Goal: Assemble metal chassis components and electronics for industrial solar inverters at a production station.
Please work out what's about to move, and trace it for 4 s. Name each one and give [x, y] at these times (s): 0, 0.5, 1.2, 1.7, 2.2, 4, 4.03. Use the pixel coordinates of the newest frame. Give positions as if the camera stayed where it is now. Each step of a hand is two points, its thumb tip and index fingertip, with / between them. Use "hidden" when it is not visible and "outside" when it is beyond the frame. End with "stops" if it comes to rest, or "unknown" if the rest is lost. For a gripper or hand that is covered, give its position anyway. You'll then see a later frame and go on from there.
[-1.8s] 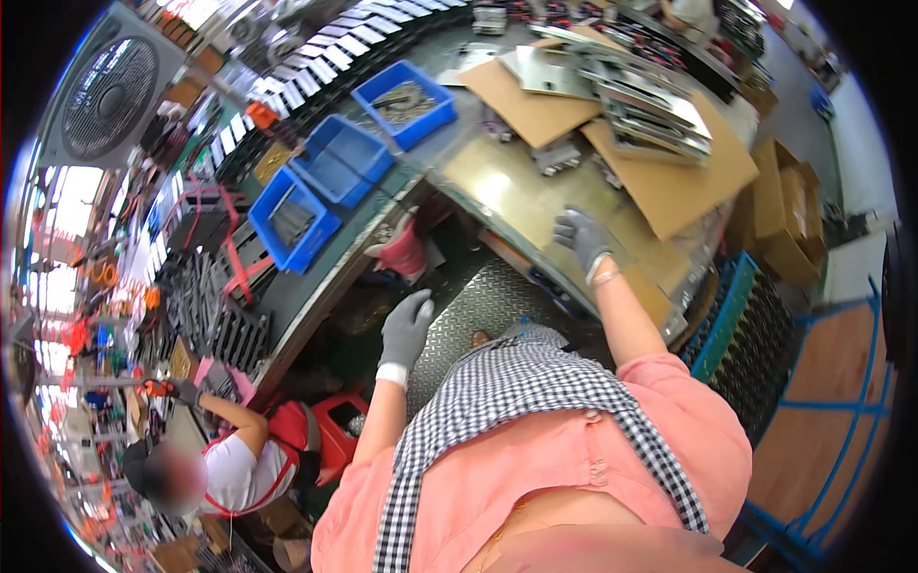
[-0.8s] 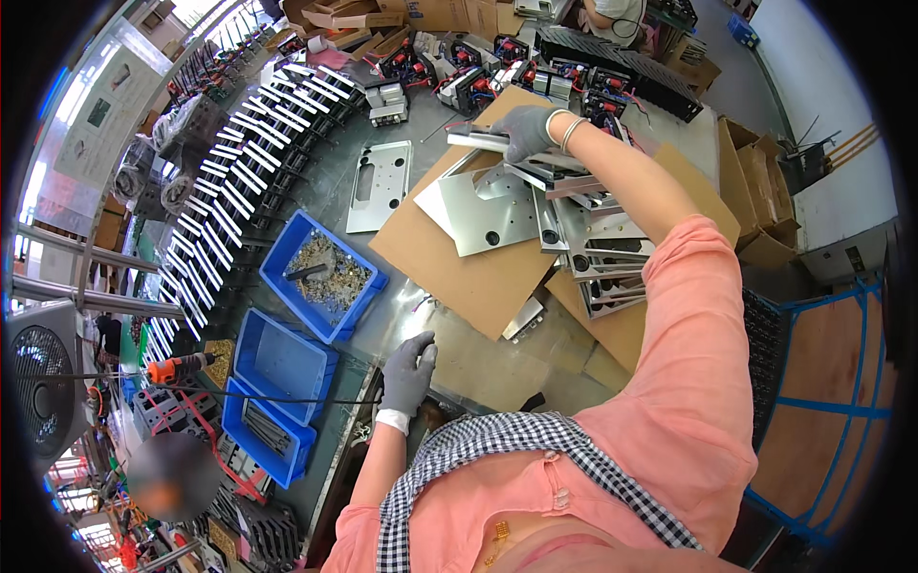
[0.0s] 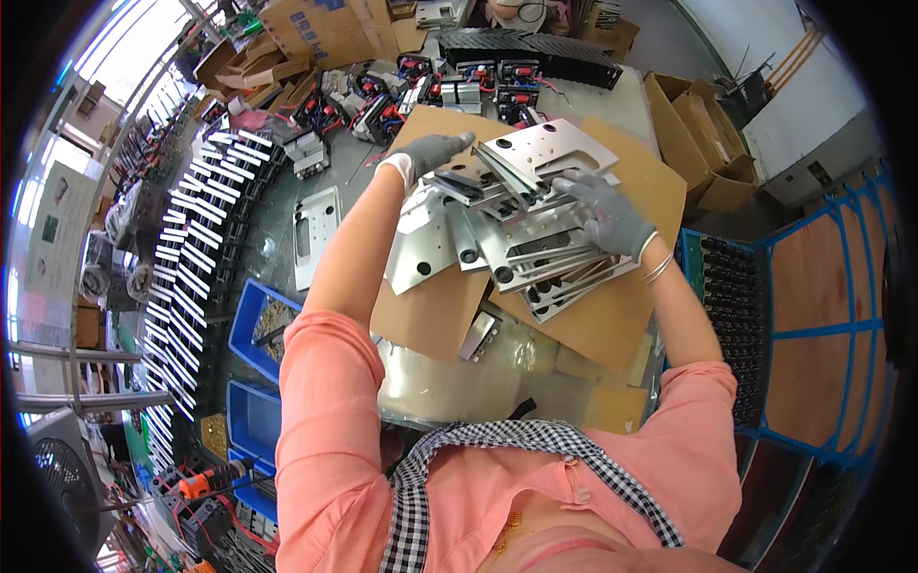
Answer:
silver slotted metal plate: hidden hidden hidden [487, 183] [556, 129] [574, 152] [575, 152]
silver metal plate with holes: [549, 152] [577, 162] [557, 218] [578, 224] [578, 224] hidden hidden
left hand: [476, 141]/[458, 146] [490, 164]/[476, 175] [481, 196]/[466, 179] [460, 202]/[446, 188] [293, 378]/[292, 357] [307, 474]/[305, 461] [308, 474]/[305, 460]
right hand: [586, 220]/[559, 189] [605, 223]/[597, 213] [547, 228]/[556, 177] [512, 253]/[506, 174] [550, 185]/[579, 120] [577, 177]/[588, 138] [573, 175]/[586, 138]

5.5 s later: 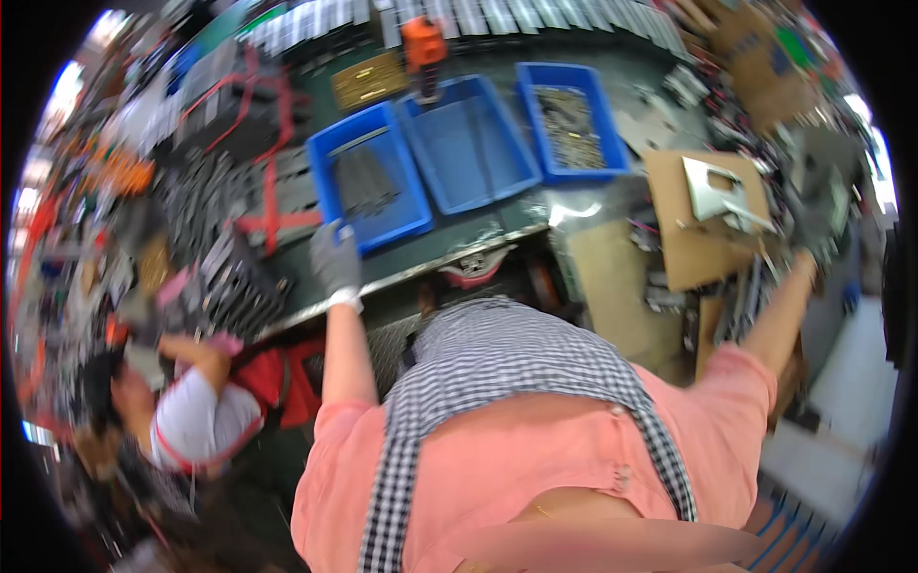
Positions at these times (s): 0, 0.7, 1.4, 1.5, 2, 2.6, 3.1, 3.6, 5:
silver slotted metal plate: hidden hidden hidden hidden hidden hidden hidden [393, 203] [386, 185]
silver slotted metal plate: [821, 179] [281, 156] [353, 211] [362, 193] [561, 93] [578, 87] stops
silver slotted metal plate: hidden hidden hidden [370, 238] [370, 238] [370, 219] [543, 110] [580, 149] [587, 148]
left hand: [345, 231]/[336, 224] [360, 235]/[351, 218] [288, 260]/[272, 251] [293, 246]/[276, 235] [411, 180]/[411, 161] [347, 177]/[358, 149] [355, 184]/[354, 142] [385, 255]/[384, 204] [474, 213]/[475, 197]
right hand: [792, 177]/[831, 164] [343, 207]/[298, 131] [393, 237]/[340, 199] [404, 221]/[358, 177] [576, 118]/[554, 80] [418, 226]/[380, 202] [561, 222]/[501, 151] [608, 193]/[583, 140] [650, 109]/[634, 96]

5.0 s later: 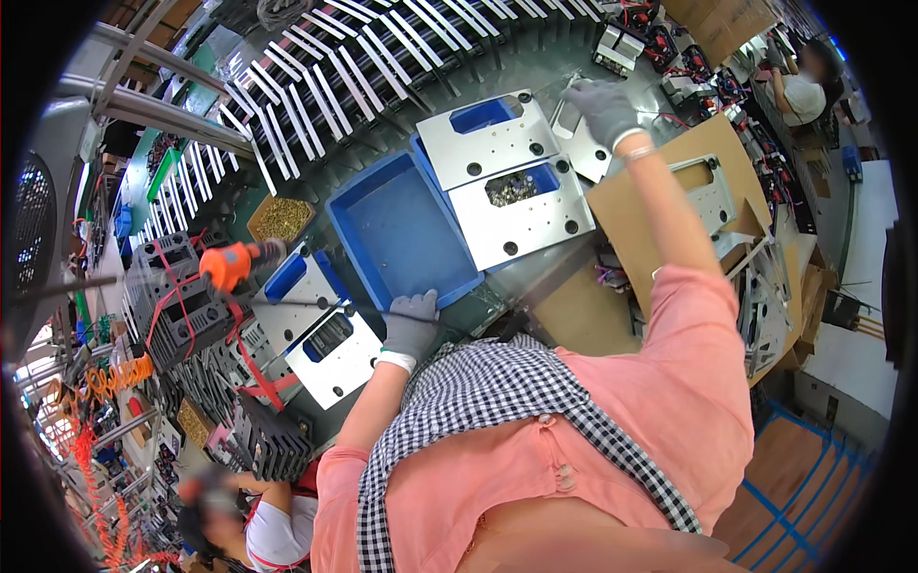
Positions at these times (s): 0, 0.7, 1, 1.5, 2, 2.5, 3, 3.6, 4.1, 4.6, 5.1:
silver slotted metal plate: [585, 132] [624, 46] [407, 169] [398, 263] [412, 264] [427, 266] [427, 266] [427, 266] [413, 273] [420, 274] [422, 265]
left hand: [435, 313]/[430, 295] [443, 310]/[441, 293] [445, 301]/[443, 288] [370, 276]/[369, 261] [388, 196]/[383, 173] [466, 165]/[467, 136] [472, 147]/[467, 126] [467, 150]/[466, 129] [383, 189]/[374, 180] [396, 199]/[384, 182] [307, 291]/[296, 276]
right hand: [584, 116]/[559, 106] [636, 84]/[609, 33] [448, 194]/[401, 155] [426, 283]/[392, 241] [432, 283]/[402, 257] [509, 255]/[487, 203] [542, 236]/[506, 198] [540, 241]/[501, 201] [437, 307]/[389, 278] [452, 308]/[399, 282] [463, 296]/[441, 247]

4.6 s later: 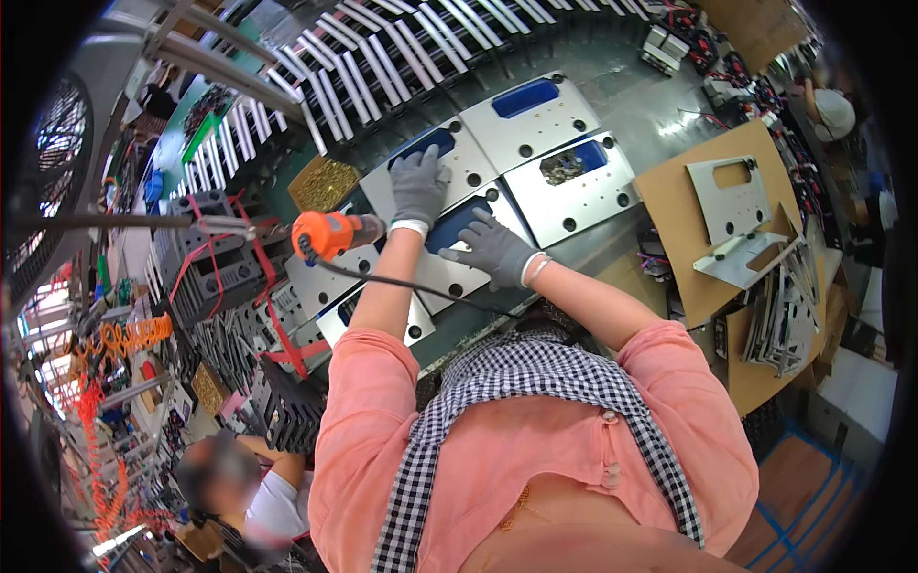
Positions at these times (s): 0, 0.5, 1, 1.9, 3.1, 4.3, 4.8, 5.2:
silver slotted metal plate: [327, 276] [336, 254] stops
purple circuit board: hidden hidden hidden hidden hidden hidden [667, 474] [526, 468]
purple circuit board: hidden hidden hidden hidden hidden hidden [675, 483] [554, 464]
purple circuit board: hidden hidden hidden hidden hidden [699, 460] [689, 496] [580, 459]
left hand: [447, 171]/[435, 153] [346, 256]/[336, 240] [347, 266]/[311, 246] [676, 430]/[698, 425] [670, 434]/[679, 415] [673, 430]/[681, 413] [670, 484]/[680, 454] [535, 486]/[522, 429]
right hand: [494, 284]/[444, 253] [509, 270]/[493, 217] [528, 384]/[539, 363] [629, 478]/[643, 473] [694, 451]/[687, 460] [694, 456]/[686, 459] [689, 488]/[688, 468] [591, 455]/[560, 436]

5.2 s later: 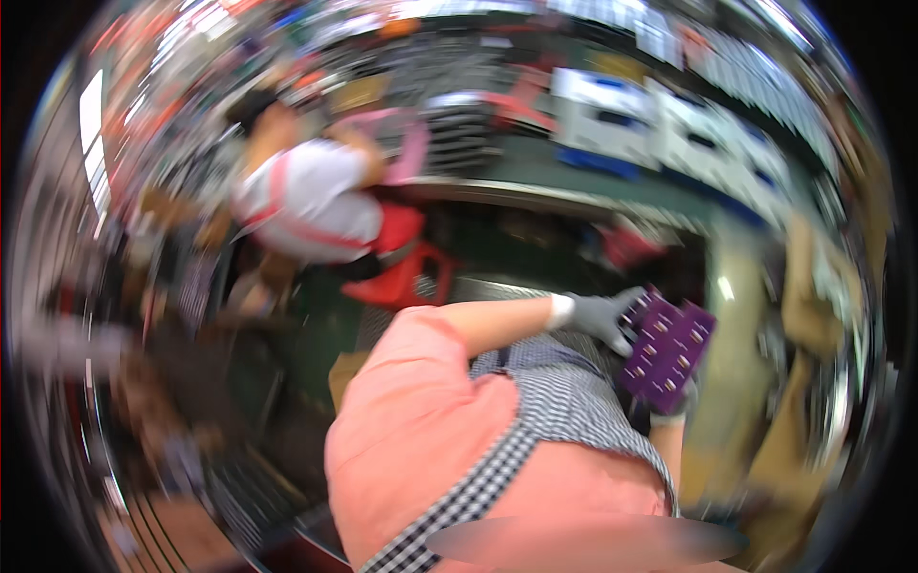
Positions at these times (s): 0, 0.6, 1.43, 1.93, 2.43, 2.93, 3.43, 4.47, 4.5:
purple circuit board: [641, 321] [645, 124] [627, 125] [616, 125] stops
purple circuit board: [656, 348] [690, 213] [651, 108] [623, 87] [614, 84] [614, 84] [620, 89] [610, 87] [610, 87]
purple circuit board: [681, 358] [716, 211] [661, 102] [662, 106] [710, 131] [726, 156] [714, 148] stops
left hand: [624, 356]/[650, 295] [627, 140]/[636, 111] [642, 121]/[641, 108] [618, 101]/[628, 76] [692, 156]/[698, 130] [696, 167]/[702, 158] [604, 106]/[620, 82] [695, 170]/[709, 146] [697, 170]/[713, 147]
right hand: [684, 371]/[668, 334] [721, 244]/[703, 219] [679, 127]/[654, 119] [663, 137]/[653, 128] [710, 195]/[724, 190] [705, 205]/[715, 202] [645, 131]/[650, 134] [643, 212]/[645, 204] [647, 221]/[649, 213]

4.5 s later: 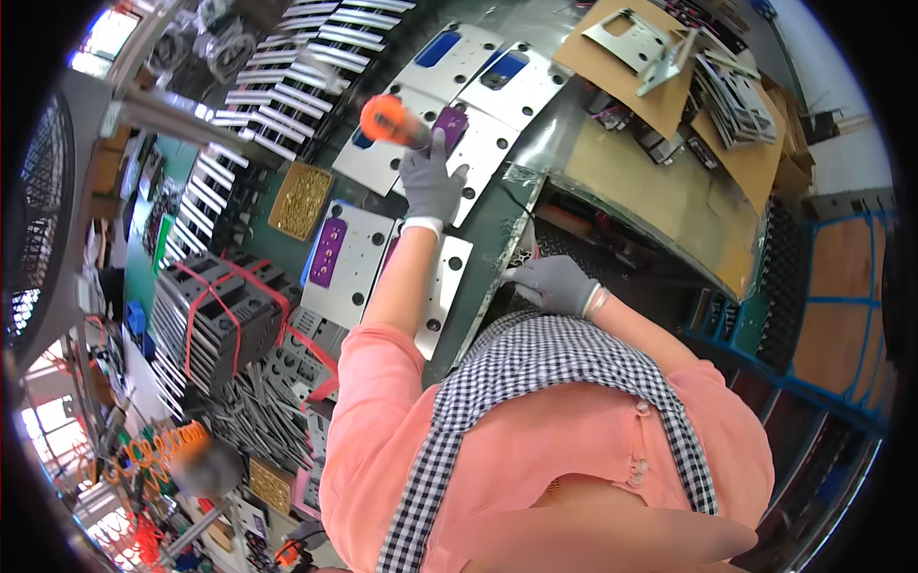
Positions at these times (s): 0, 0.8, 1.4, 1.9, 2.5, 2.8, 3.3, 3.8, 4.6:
purple circuit board: hidden hidden hidden hidden [773, 276] [773, 256] [622, 232] [514, 51] [502, 67]
purple circuit board: hidden hidden hidden hidden [775, 280] [780, 270] [630, 230] [593, 70] [426, 30]
purple circuit board: hidden hidden hidden hidden [783, 281] [797, 284] [661, 217] [628, 59] [487, 13]
left hand: [457, 169]/[436, 135] [660, 229]/[660, 205] [720, 254]/[724, 241] [721, 259]/[719, 246] [724, 257]/[726, 242] [758, 266]/[753, 240] [655, 258]/[638, 225] [524, 78]/[489, 53] [443, 50]/[413, 35]
right hand: [522, 284]/[510, 273] [678, 305]/[676, 295] [758, 275]/[760, 280] [757, 263]/[758, 281] [779, 286]/[773, 277] [795, 280]/[785, 257] [657, 245]/[642, 203] [654, 84]/[611, 53] [508, 28]/[486, 23]

